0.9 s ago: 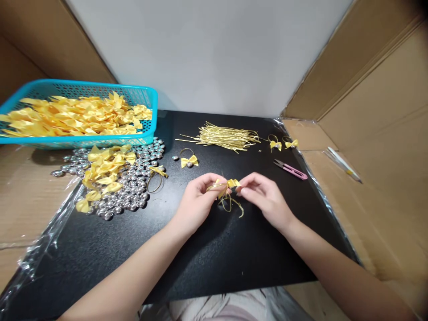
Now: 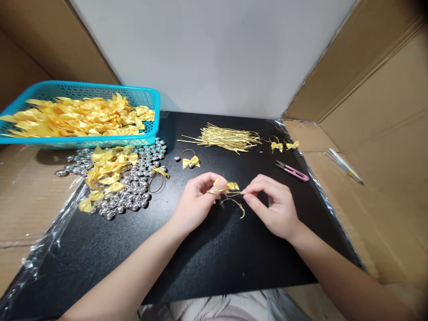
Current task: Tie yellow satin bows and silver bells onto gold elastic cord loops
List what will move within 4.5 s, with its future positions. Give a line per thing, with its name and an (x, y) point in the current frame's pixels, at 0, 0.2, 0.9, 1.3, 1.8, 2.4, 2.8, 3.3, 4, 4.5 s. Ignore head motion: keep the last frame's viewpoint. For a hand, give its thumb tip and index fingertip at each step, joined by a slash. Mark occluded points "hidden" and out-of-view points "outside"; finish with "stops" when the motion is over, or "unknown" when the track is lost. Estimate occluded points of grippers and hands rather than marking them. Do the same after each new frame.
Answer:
yellow satin bow with bell and gold cord loop: (226, 187) (230, 192) (233, 201) (235, 206) (230, 198) (236, 211) (232, 194) (227, 190) (227, 191) (231, 197)
sewing needle with gold thread: (237, 193) (237, 202) (237, 188) (237, 190) (238, 194) (242, 193) (237, 189) (236, 192) (231, 187) (235, 191)
left hand: (230, 182)/(227, 190) (237, 188)/(233, 196) (236, 199)/(233, 208) (238, 203)/(233, 214) (232, 198)/(228, 206) (238, 212)/(231, 221) (234, 192)/(232, 198) (230, 188)/(229, 192) (232, 191)/(231, 193) (240, 197)/(234, 202)
right hand: (245, 194)/(244, 199) (244, 204)/(243, 209) (244, 187)/(239, 192) (240, 188)/(239, 194) (245, 196)/(242, 201) (242, 187)/(241, 192) (240, 190)/(240, 196) (245, 196)/(244, 202) (250, 186)/(245, 189) (235, 192)/(237, 191)

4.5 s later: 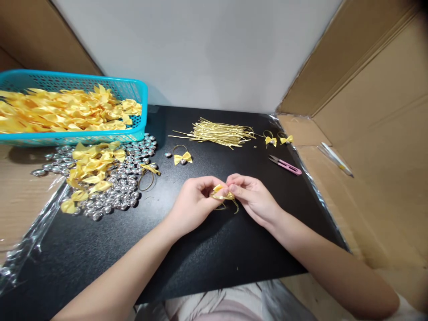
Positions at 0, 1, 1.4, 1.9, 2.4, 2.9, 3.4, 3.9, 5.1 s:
yellow satin bow with bell and gold cord loop: (223, 193) (224, 192) (224, 200) (224, 199) (222, 200) (226, 201) (229, 206) (229, 208) (230, 198)
sewing needle with gold thread: (227, 186) (227, 186) (230, 193) (228, 193) (228, 192) (232, 180) (255, 161) (267, 154) (274, 150)
left hand: (233, 193)/(227, 198) (229, 190)/(227, 195) (224, 200)/(225, 205) (225, 198)/(226, 203) (224, 198)/(221, 205) (228, 202)/(227, 208) (229, 207)/(231, 209) (232, 209)/(233, 212) (231, 193)/(233, 199)
right hand: (227, 188)/(229, 187) (229, 182)/(226, 178) (232, 196)/(228, 191) (240, 176)/(237, 171) (225, 186)/(225, 200) (228, 187)/(229, 192) (250, 167)/(249, 168) (259, 157)/(261, 159) (265, 155)/(265, 157)

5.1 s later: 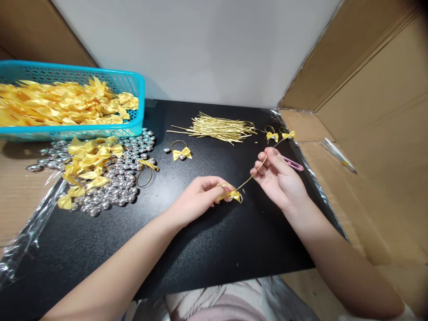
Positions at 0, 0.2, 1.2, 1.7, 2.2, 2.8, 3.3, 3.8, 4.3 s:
sewing needle with gold thread: (277, 144) (276, 145) (280, 144) (285, 145) (284, 146) (286, 146) (285, 145) (237, 171) (235, 170)
left hand: (232, 190)/(234, 195) (236, 195)/(233, 197) (230, 196)/(232, 199) (227, 195)/(233, 199) (231, 195)/(232, 199) (227, 195)/(233, 198) (228, 192)/(234, 195) (231, 187)/(230, 192) (229, 190)/(229, 183)
right hand: (267, 150)/(267, 152) (267, 150)/(267, 152) (277, 142)/(278, 146) (284, 135)/(284, 143) (283, 136)/(283, 144) (284, 135)/(286, 143) (284, 136)/(285, 143) (244, 173)/(241, 175) (232, 186)/(235, 190)

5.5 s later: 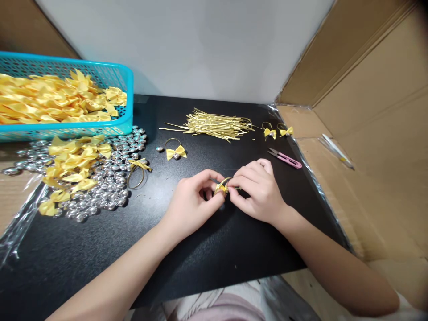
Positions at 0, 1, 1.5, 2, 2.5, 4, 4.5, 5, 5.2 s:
yellow satin bow with bell and gold cord loop: (221, 188) (219, 189) (220, 188) (218, 188) (218, 187) (215, 183) stops
sewing needle with gold thread: (233, 169) (233, 169) (233, 170) (233, 169) (232, 170) (224, 176) (239, 182) (252, 193) (243, 203)
left hand: (224, 192)/(225, 188) (220, 190)/(219, 197) (221, 189)/(220, 196) (221, 191)/(219, 198) (220, 189)/(218, 196) (214, 187)/(214, 193) (214, 182)/(213, 189) (218, 186)/(217, 194) (216, 186)/(214, 194)
right hand: (231, 184)/(231, 190) (230, 184)/(231, 192) (228, 188)/(227, 188) (228, 185)/(228, 194) (228, 186)/(224, 187) (229, 194)/(234, 205) (263, 184)/(263, 197) (242, 187)/(252, 196) (235, 183)/(242, 190)

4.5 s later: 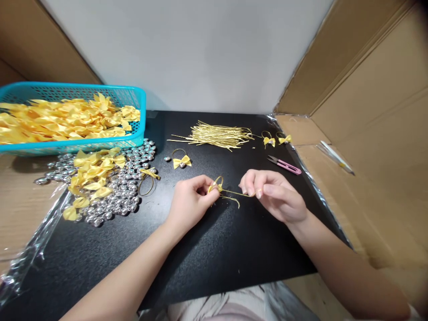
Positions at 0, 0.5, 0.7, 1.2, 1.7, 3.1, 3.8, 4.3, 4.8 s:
yellow satin bow with bell and gold cord loop: (217, 188) (221, 190) (219, 190) (222, 193) stops
sewing needle with gold thread: (239, 188) (252, 198) (245, 209) (229, 194) (231, 195) (229, 196) (233, 191) (233, 189) (236, 192)
left hand: (217, 189)/(216, 195) (221, 192)/(220, 200) (219, 192)/(218, 200) (221, 195)/(220, 201) (221, 198)/(221, 203) (219, 195)/(217, 201) stops
right hand: (261, 189)/(262, 201) (242, 193)/(253, 201) (237, 189)/(244, 196) (230, 194)/(229, 196) (235, 192)/(235, 198) (231, 199)/(235, 205) (232, 188)/(245, 190) (247, 173)/(251, 183) (251, 176)/(251, 186)

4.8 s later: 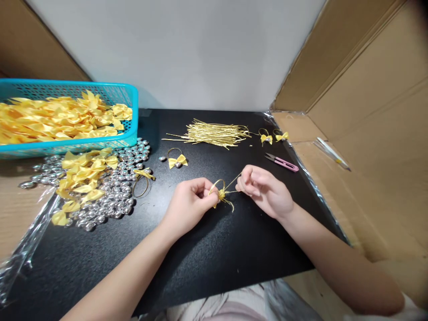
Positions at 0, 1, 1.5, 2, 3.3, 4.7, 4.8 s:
sewing needle with gold thread: (233, 191) (225, 188) (225, 189) (252, 167) (224, 192) stops
left hand: (219, 196)/(213, 202) (218, 188)/(211, 198) (218, 189)/(212, 199) (214, 192)/(210, 198) (219, 189)/(212, 197) (222, 190)/(222, 200) (223, 190)/(222, 199)
right hand: (249, 174)/(249, 184) (229, 191)/(230, 185) (225, 200)/(228, 195) (254, 167)/(258, 168) (225, 192)/(225, 195) (222, 196)/(223, 199) (222, 195)/(223, 199)

